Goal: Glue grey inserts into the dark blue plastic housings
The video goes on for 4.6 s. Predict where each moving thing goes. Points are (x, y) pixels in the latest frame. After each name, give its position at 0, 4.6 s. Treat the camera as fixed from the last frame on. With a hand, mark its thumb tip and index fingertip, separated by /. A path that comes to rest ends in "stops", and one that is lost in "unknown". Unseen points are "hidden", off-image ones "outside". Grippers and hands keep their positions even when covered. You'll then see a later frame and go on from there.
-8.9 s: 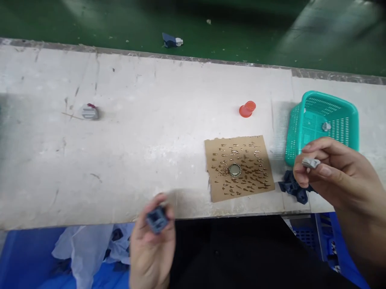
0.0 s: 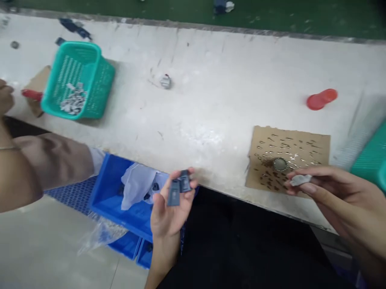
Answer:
left hand: (163, 188)/(177, 172) (246, 174)/(248, 165)
right hand: (303, 189)/(299, 176) (326, 170)/(321, 158)

